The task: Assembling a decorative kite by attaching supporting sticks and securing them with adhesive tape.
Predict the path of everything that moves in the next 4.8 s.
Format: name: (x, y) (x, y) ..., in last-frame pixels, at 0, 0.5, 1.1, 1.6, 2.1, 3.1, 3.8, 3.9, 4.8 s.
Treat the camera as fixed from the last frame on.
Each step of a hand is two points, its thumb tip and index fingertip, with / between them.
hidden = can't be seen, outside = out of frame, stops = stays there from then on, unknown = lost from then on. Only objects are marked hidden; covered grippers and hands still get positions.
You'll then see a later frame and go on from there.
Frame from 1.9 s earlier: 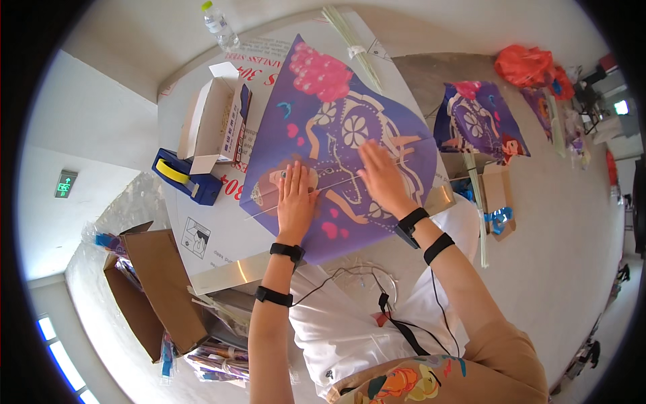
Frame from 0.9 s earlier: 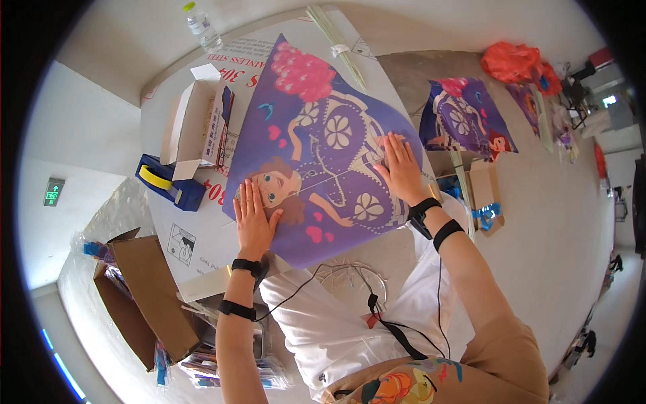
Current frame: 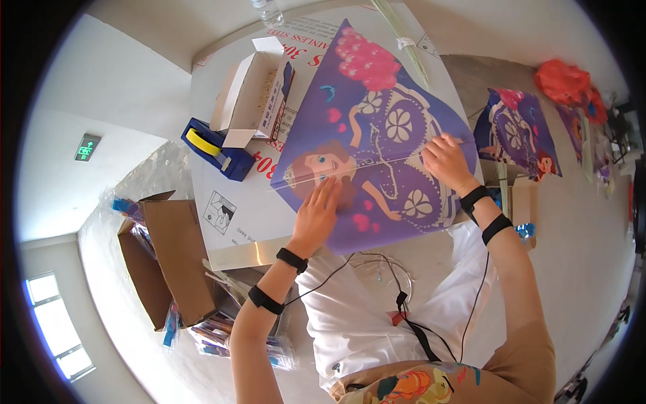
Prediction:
thin pale kite stick: (373, 165) (374, 162) (374, 160) (374, 161) (346, 168) (353, 167) (357, 163) (359, 163) (372, 155)
left hand: (331, 208)/(340, 182) (330, 210)/(329, 172) stops

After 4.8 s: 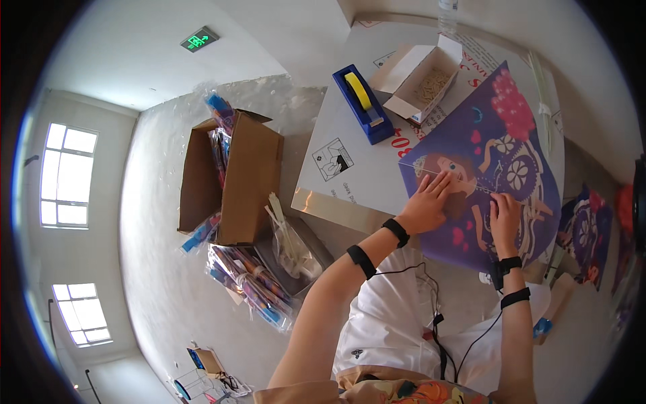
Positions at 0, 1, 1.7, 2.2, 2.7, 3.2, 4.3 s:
left hand: (440, 213)/(451, 181) (434, 211)/(449, 183) (462, 304)/(473, 294) (479, 310)/(478, 307) (480, 292)/(482, 291) (485, 299)/(496, 294) (487, 283)/(490, 282)
right hand: (494, 202)/(495, 195) (582, 337)/(591, 328) (542, 352)/(546, 344) (503, 366)/(507, 360) (496, 351)/(500, 342) (495, 310)/(490, 298) (495, 318)/(491, 307)

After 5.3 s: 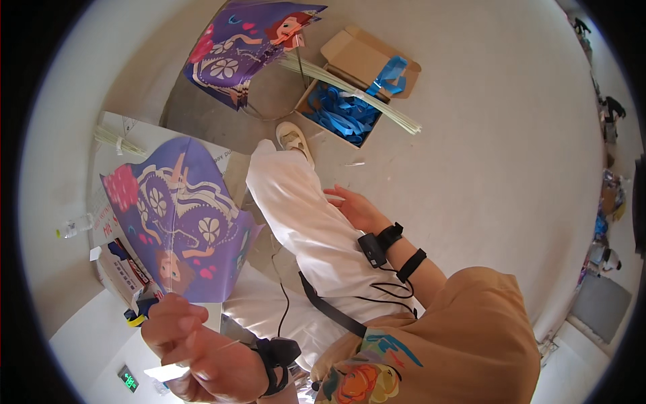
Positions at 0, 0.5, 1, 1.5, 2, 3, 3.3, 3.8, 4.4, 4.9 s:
long clear tape strip: (242, 265) (250, 254) (242, 266) (182, 269) (163, 279) (164, 285) (166, 262) (175, 239) stops
left hand: (183, 329)/(193, 318) (185, 360)/(191, 326) (149, 384)/(129, 344) (152, 396)/(139, 376) (168, 399)/(155, 385) (170, 363)/(165, 356) (173, 337)/(173, 331) (174, 309)/(172, 306) stops
right hand: (336, 186)/(323, 193) (317, 195)/(312, 195) (342, 163)/(340, 163) (282, 67)/(277, 68) (204, 91)/(203, 91) (183, 175)/(185, 177) (186, 166)/(190, 167) (191, 149)/(195, 147) stops

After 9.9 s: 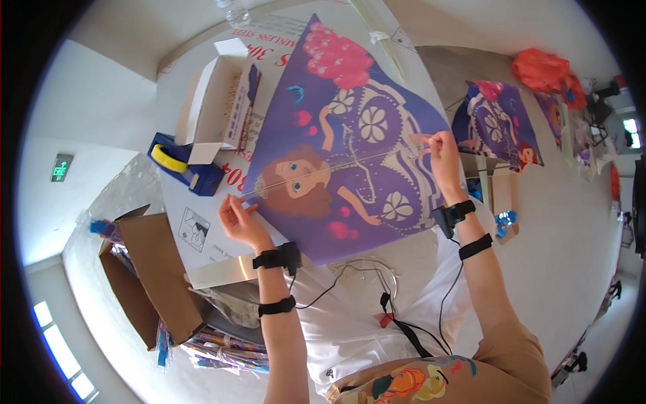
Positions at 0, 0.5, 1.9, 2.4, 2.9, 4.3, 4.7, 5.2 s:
purple princess kite sheet: (355, 154) (355, 154) (355, 154) (355, 154) (355, 154) (355, 154) (353, 154) (333, 203)
thin pale kite stick: (352, 163) (352, 163) (352, 163) (352, 163) (352, 163) (352, 163) (351, 161) (331, 201)
long clear tape strip: (341, 162) (339, 163) (342, 164) (343, 164) (342, 163) (340, 165) (340, 163) (318, 221)
left hand: (233, 197)/(230, 194) (237, 195)/(234, 193) (239, 194)/(235, 193) (241, 193)/(237, 192) (243, 192)/(240, 191) (243, 193)/(240, 189) (241, 196)/(236, 190) (255, 245)/(226, 241)
right hand: (432, 139)/(436, 141) (430, 142)/(434, 140) (430, 142)/(432, 142) (431, 141)/(432, 142) (433, 141)/(435, 141) (402, 148)/(397, 138) (438, 151)/(436, 139) (384, 239)/(386, 198)

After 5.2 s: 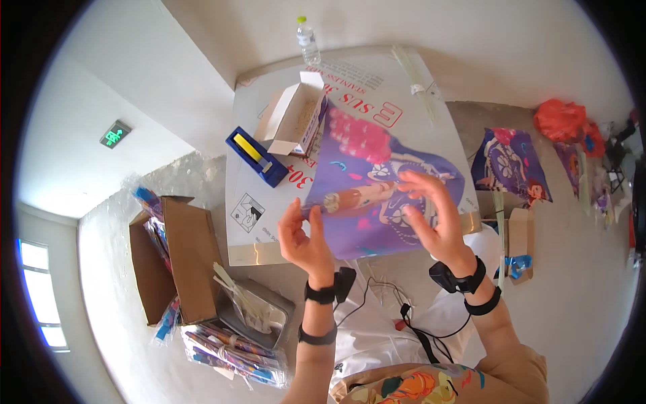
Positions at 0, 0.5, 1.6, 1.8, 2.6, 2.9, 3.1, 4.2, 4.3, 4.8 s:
purple princess kite sheet: (373, 197) (423, 248) (434, 133) (377, 162) (358, 207) (354, 210) (355, 211) (378, 190) (381, 187) (403, 185)
left hand: (314, 211)/(293, 203) (411, 266)/(337, 203) (357, 176)/(372, 172) (328, 225)/(338, 215) (384, 272)/(390, 269) (395, 281)/(398, 278) (391, 283)/(396, 281) (373, 276)/(373, 271) (378, 274)/(379, 269) (390, 267)/(392, 265)
right hand: (409, 206)/(410, 172) (431, 276)/(424, 263) (516, 255)/(522, 253) (438, 271)/(441, 267) (402, 294)/(408, 276) (393, 252)/(387, 232) (379, 241)/(376, 226) (455, 201)/(458, 195) (443, 209)/(457, 194) (433, 275)/(443, 256)

